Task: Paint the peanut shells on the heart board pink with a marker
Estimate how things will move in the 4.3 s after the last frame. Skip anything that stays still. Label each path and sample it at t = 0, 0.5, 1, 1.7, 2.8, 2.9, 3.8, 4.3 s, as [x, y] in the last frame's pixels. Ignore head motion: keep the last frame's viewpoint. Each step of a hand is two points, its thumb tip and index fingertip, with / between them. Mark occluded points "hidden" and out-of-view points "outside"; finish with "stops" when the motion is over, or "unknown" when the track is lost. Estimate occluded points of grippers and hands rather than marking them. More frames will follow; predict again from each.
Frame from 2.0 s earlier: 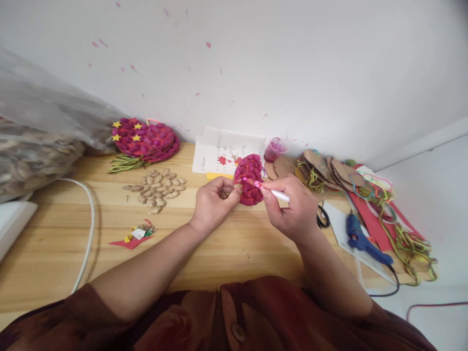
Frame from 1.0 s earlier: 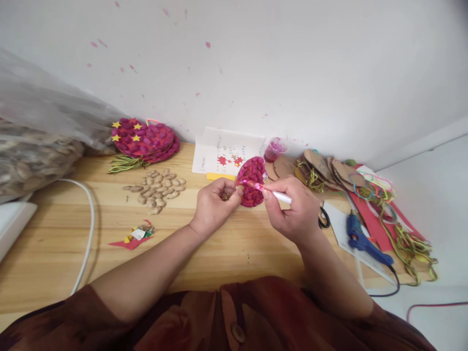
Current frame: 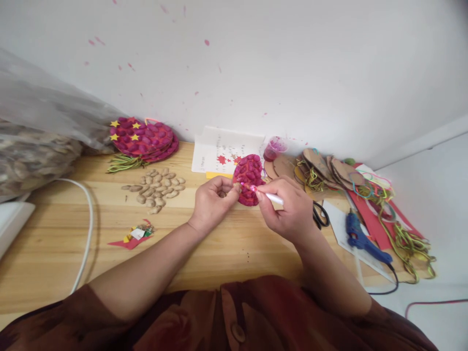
white and pink marker: [261, 193] [259, 190] [261, 189] [262, 189] [265, 183] [265, 183] [269, 182] [312, 135]
left hand: [243, 186]/[238, 190] [244, 186]/[238, 190] [244, 186]/[238, 190] [244, 186]/[238, 190] [245, 187]/[241, 185] [247, 189]/[244, 185] [250, 192]/[248, 190] [247, 187]/[243, 184]
right hand: [259, 194]/[258, 194] [259, 193]/[257, 192] [260, 192]/[258, 192] [262, 191]/[261, 191] [265, 183]/[263, 185] [264, 183]/[263, 184] [268, 183]/[267, 183] [314, 131]/[313, 135]

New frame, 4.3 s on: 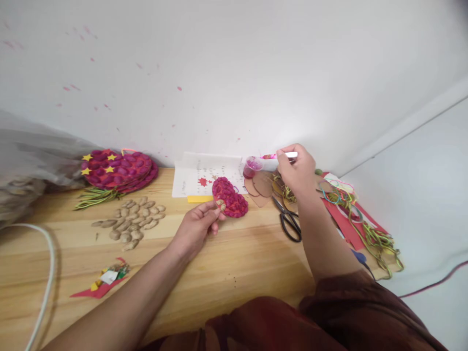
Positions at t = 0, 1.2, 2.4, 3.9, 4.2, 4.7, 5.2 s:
white and pink marker: [279, 156] [259, 161] [248, 209] [244, 212] [245, 209] [248, 204] [250, 201]
right hand: [279, 152]/[279, 155] [256, 159]/[257, 163] [245, 212]/[243, 208] [242, 213]/[238, 211] [245, 211]/[242, 209] [248, 206]/[247, 203] [250, 203]/[249, 201]

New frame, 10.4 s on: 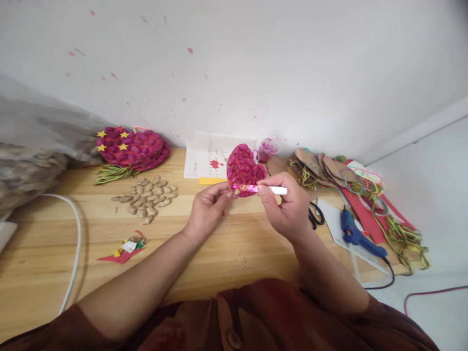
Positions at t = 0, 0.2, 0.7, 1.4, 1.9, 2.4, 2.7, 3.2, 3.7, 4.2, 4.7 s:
white and pink marker: [260, 188] [263, 185] [261, 186] [258, 188] [262, 185] [259, 189] [261, 187] [261, 185] [262, 187] [260, 186] [294, 136]
right hand: [261, 188]/[261, 186] [264, 185]/[263, 184] [262, 185]/[263, 185] [259, 189]/[258, 187] [263, 187]/[262, 184] [259, 190]/[258, 188] [262, 188]/[260, 185] [263, 186]/[262, 184] [263, 187]/[262, 185] [262, 187]/[260, 186] [296, 129]/[296, 134]

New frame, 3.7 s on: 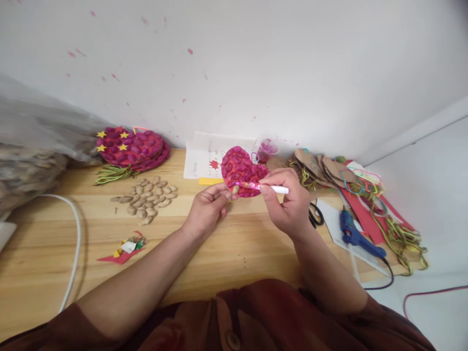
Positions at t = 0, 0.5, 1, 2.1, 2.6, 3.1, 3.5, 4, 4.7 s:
white and pink marker: [262, 187] [260, 187] [294, 136] [292, 141] [264, 185] stops
right hand: [262, 187]/[261, 185] [261, 187]/[260, 186] [295, 130]/[296, 135] [294, 136]/[293, 141] [265, 182]/[264, 181] [265, 182]/[264, 181] [262, 185]/[261, 184] [266, 183]/[265, 182] [266, 183]/[265, 183]

